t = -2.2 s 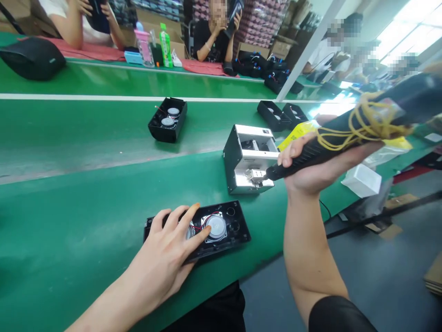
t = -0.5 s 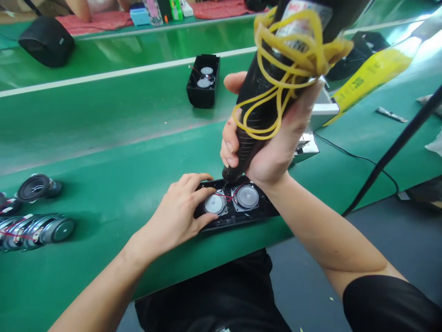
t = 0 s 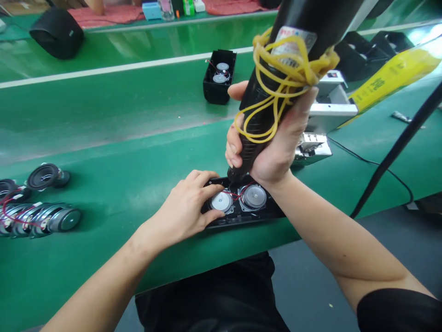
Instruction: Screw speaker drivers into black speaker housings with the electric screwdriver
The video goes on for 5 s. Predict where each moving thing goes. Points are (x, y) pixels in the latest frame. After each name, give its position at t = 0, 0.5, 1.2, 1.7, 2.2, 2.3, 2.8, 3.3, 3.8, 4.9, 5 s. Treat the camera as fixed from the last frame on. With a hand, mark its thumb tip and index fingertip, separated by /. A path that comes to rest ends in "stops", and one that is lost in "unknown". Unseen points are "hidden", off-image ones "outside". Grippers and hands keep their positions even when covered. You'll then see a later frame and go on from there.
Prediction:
black electric screwdriver with yellow bands: (280, 74) (276, 72) (253, 103) (234, 134) hidden hidden hidden (436, 21) (218, 70) (203, 98) (203, 98)
left hand: (221, 210)/(224, 191) (220, 209)/(223, 190) (218, 208)/(224, 190) (216, 207)/(221, 192) (216, 209)/(222, 198) (216, 212)/(223, 198) (211, 218)/(225, 199) (210, 224)/(221, 205) (214, 224)/(222, 201) stops
right hand: (349, 62)/(229, 93) (322, 81)/(223, 102) (282, 113)/(215, 134) (261, 143)/(204, 150) unknown

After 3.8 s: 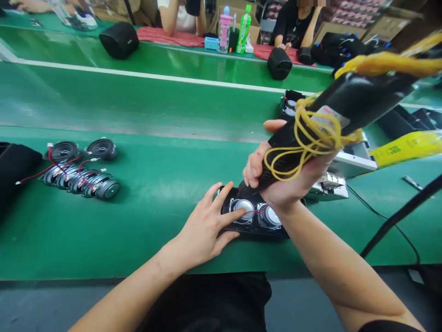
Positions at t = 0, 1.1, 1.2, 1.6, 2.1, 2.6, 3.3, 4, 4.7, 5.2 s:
black electric screwdriver with yellow bands: (321, 129) (294, 136) (294, 136) (284, 142) (257, 157) (278, 141) outside outside outside outside
black speaker housing with two drivers: (257, 216) (258, 216) (258, 216) (257, 214) (258, 212) (253, 211) (247, 204) (244, 202) (245, 203) (248, 203)
left hand: (234, 230)/(246, 210) (233, 230)/(247, 211) (233, 231)/(247, 211) (232, 230)/(247, 210) (228, 228)/(242, 211) (226, 219)/(240, 207) (232, 213)/(253, 196) (237, 213)/(258, 202) (241, 216)/(258, 202) (244, 221)/(259, 202)
right hand: (358, 134)/(267, 126) (314, 142)/(254, 134) (317, 143)/(254, 135) (310, 152)/(250, 146) (271, 159)/(235, 156) (308, 136)/(255, 134) outside outside outside unknown

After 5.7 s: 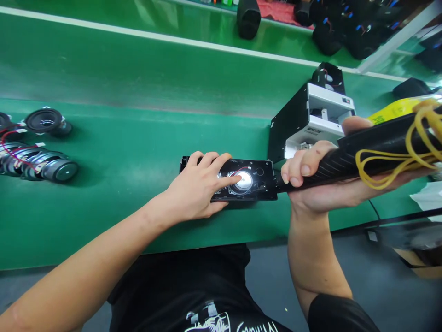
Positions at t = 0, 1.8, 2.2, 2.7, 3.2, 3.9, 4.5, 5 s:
black electric screwdriver with yellow bands: (373, 152) outside outside outside outside (395, 139) (331, 145) (331, 152)

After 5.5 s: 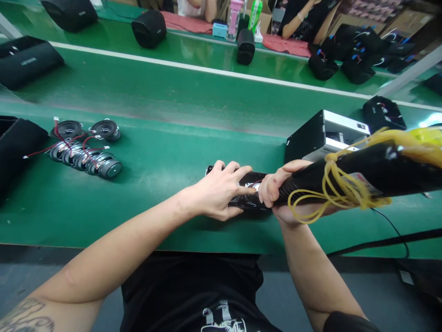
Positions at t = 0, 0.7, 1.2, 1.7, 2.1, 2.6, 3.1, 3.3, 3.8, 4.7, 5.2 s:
black electric screwdriver with yellow bands: (342, 178) outside outside outside outside outside (390, 162) (362, 160) (357, 160) (340, 169) outside
left hand: (242, 208)/(257, 192) (226, 201)/(238, 186) (235, 200)/(244, 188) (232, 200)/(244, 188) (232, 200)/(244, 188) (233, 204)/(244, 189) (236, 208)/(244, 189) (236, 208)/(244, 189) (237, 208)/(245, 189) (233, 205)/(245, 190) (226, 201)/(237, 186)

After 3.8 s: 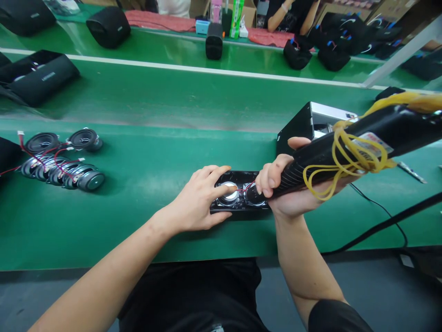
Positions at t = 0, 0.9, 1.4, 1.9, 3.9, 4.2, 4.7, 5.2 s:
black electric screwdriver with yellow bands: (342, 155) (324, 166) outside outside hidden hidden (305, 149) (276, 153)
black speaker housing with two drivers: (242, 192) (245, 194) (249, 195) (249, 195) (246, 193) (240, 196) (231, 197) (230, 196)
left hand: (228, 211)/(235, 191) (224, 208)/(235, 191) (216, 205)/(226, 188) (216, 205)/(226, 188) (220, 216)/(226, 189) stops
right hand: (364, 168)/(295, 142) (349, 183)/(277, 155) unknown

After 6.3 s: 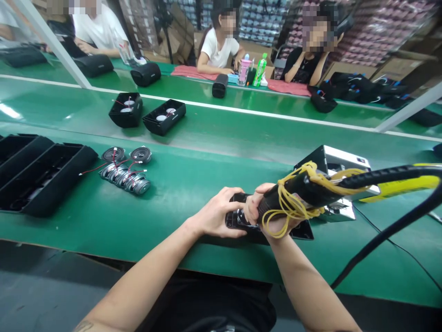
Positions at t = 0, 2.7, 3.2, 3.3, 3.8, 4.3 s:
black speaker housing with two drivers: (266, 218) (231, 123) stops
empty black speaker housing: (57, 177) outside outside outside (228, 212) (197, 201)
left hand: (245, 234)/(249, 213) (83, 159)/(69, 144) (28, 171)/(4, 163) (29, 188)/(34, 179) (206, 225)/(208, 223) (197, 221)/(200, 219)

